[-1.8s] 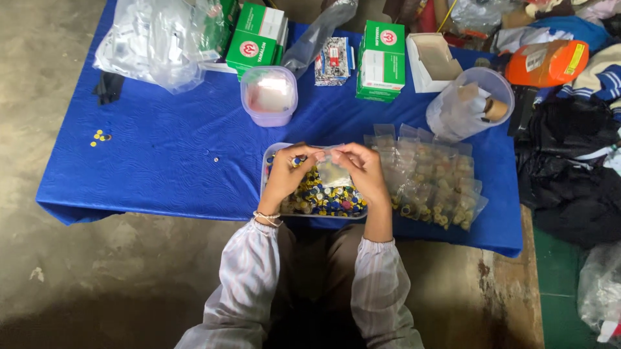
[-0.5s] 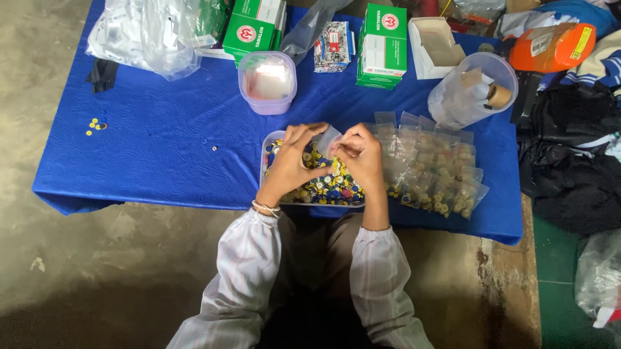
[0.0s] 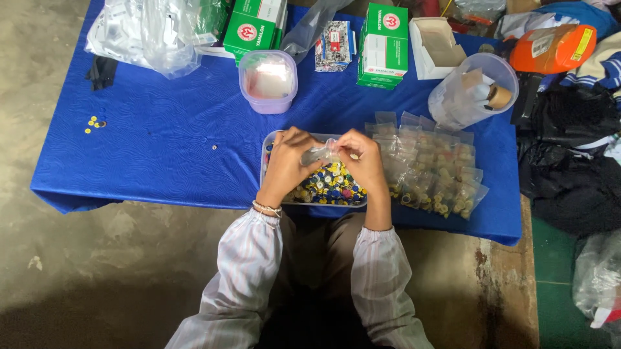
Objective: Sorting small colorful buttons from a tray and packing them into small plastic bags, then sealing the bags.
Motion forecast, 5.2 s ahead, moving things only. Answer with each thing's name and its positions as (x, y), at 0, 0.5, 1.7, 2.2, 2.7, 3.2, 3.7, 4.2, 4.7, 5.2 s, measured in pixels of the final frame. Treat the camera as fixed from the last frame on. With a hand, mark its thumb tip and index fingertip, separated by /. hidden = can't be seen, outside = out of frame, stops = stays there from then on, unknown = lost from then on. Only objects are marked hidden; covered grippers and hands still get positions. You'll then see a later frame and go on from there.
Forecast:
small clear zip bag: (318, 154) (286, 121) (305, 153) (304, 151) (306, 152) (308, 150) (301, 141) (300, 136) (302, 145) (307, 150)
white button: hidden hidden (326, 145) (319, 146) (311, 149) hidden hidden hidden hidden hidden
left hand: (325, 164)/(325, 149) (295, 129)/(279, 113) (310, 162)/(309, 143) (310, 158)/(309, 138) (313, 159)/(314, 139) (318, 158)/(317, 140) (306, 147)/(301, 129) (304, 145)/(299, 123) (301, 154)/(300, 131) (312, 160)/(313, 140)
right hand: (337, 150)/(336, 146) (315, 159)/(311, 155) (323, 150)/(322, 140) (315, 153)/(315, 138) (320, 151)/(315, 143) (316, 146)/(321, 139) (331, 153)/(329, 151) (318, 160)/(318, 152) (323, 153)/(321, 144) (314, 149)/(313, 141)

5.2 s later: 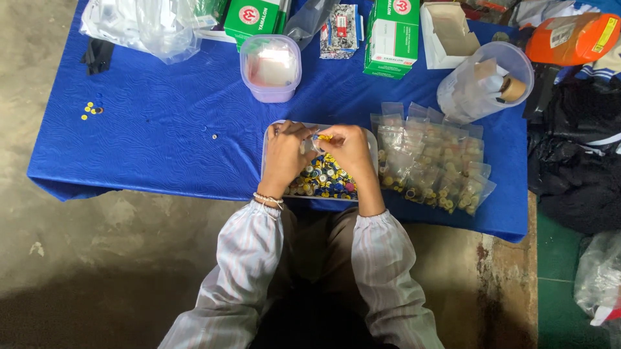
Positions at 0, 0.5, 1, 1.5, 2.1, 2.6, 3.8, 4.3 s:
small clear zip bag: (310, 142) (310, 140) (310, 137) (309, 130) (298, 125) (308, 137) (307, 134) (322, 126)
left hand: (315, 152)/(317, 132) (319, 152)/(315, 129) (319, 148)/(312, 126) (317, 138)/(310, 125) (300, 132)/(293, 113) (310, 146)/(308, 124) (314, 142)/(310, 123) (320, 141)/(317, 139)
right hand: (317, 141)/(316, 133) (318, 140)/(315, 131) (323, 136)/(314, 129) (320, 133)/(318, 134) (305, 159)/(308, 154) (322, 133)/(323, 119) (314, 140)/(314, 131) (335, 123)/(335, 122)

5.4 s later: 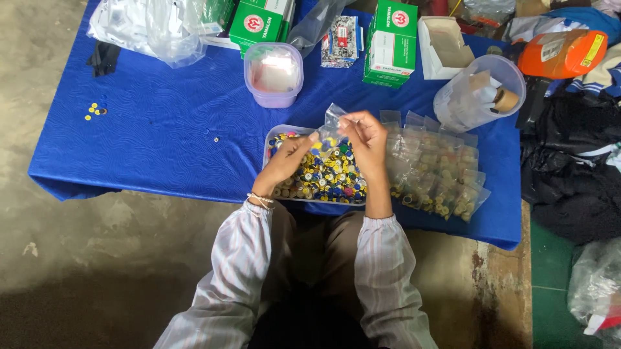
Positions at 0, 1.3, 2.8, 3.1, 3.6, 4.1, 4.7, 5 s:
small clear zip bag: (330, 127) (297, 135) (319, 142) (318, 137) (323, 138) (318, 142) (321, 143) (323, 143)
left hand: (313, 137)/(317, 146) (305, 140)/(298, 122) (316, 138)/(317, 134) (307, 132)/(310, 130) (321, 139)/(323, 128) (312, 138)/(316, 137) (317, 135)/(323, 135) (314, 134)/(321, 133)
right hand: (342, 122)/(340, 119) (308, 164)/(314, 162) (332, 132)/(327, 128) (331, 135)/(326, 134) stops

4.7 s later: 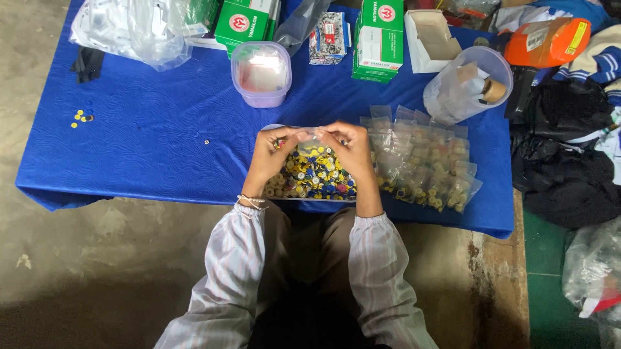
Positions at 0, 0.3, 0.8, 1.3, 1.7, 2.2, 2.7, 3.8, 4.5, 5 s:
small clear zip bag: (310, 142) (313, 141) (313, 134) (239, 127) (250, 133) stops
small clear zip bag: hidden hidden hidden hidden hidden hidden (264, 69) (314, 147) (316, 139) (320, 135)
left hand: (306, 134)/(312, 133) (303, 132)/(310, 131) (302, 127)/(306, 130) (229, 114)/(230, 117) (240, 122)/(234, 120) (269, 74)/(251, 67) (247, 68)/(250, 68) (314, 137)/(313, 137) (321, 133)/(317, 138) (325, 147)/(321, 118)
right hand: (318, 134)/(317, 132) (317, 134)/(314, 133) (319, 142)/(315, 140) (325, 132)/(323, 128) (329, 130)/(326, 125) (328, 128)/(327, 126) (330, 129)/(328, 122) (327, 130)/(322, 123) (322, 140)/(322, 134) (327, 138)/(332, 134)

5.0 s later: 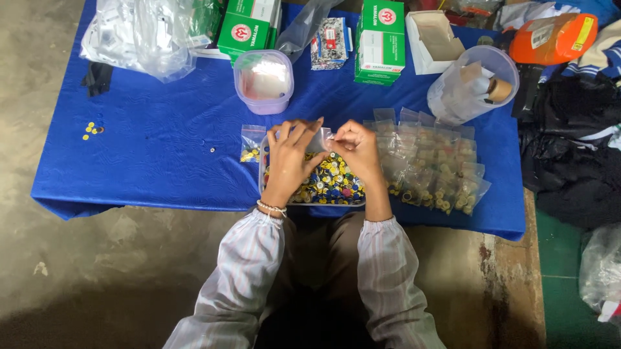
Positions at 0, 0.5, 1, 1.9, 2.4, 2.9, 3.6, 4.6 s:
small clear zip bag: (321, 141) (299, 133) (294, 135) (308, 147) (307, 148) (304, 146) (282, 129) (303, 147)
left hand: (326, 152)/(321, 124) (304, 139)/(296, 123) (299, 143)/(291, 120) (308, 160)/(308, 139) (312, 158)/(312, 134) (314, 152)/(309, 129) (286, 136)/(272, 114) (304, 155)/(304, 133)
right hand: (329, 143)/(334, 139) (322, 153)/(321, 153) (303, 180)/(312, 176) (317, 146)/(320, 137) (314, 152)/(314, 137) (314, 150)/(313, 145) (290, 177)/(290, 178) (325, 152)/(320, 144)

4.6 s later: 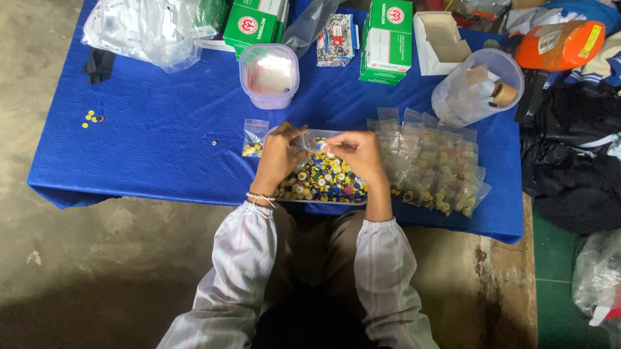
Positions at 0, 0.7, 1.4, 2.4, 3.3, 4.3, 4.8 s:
small clear zip bag: (307, 142) (309, 149) (312, 144) (302, 129) (313, 150) (319, 138) (300, 127)
left hand: (308, 151)/(308, 129) (314, 158)/(312, 146) (321, 162)/(315, 132) (308, 140)/(301, 109) (317, 163)/(316, 146) (316, 145)/(317, 124) (302, 139)/(299, 124)
right hand: (329, 149)/(325, 141) (318, 146)/(315, 141) (329, 142)/(321, 135) (316, 168)/(319, 163) (324, 150)/(321, 142) (333, 130)/(332, 134) (331, 155)/(332, 154)

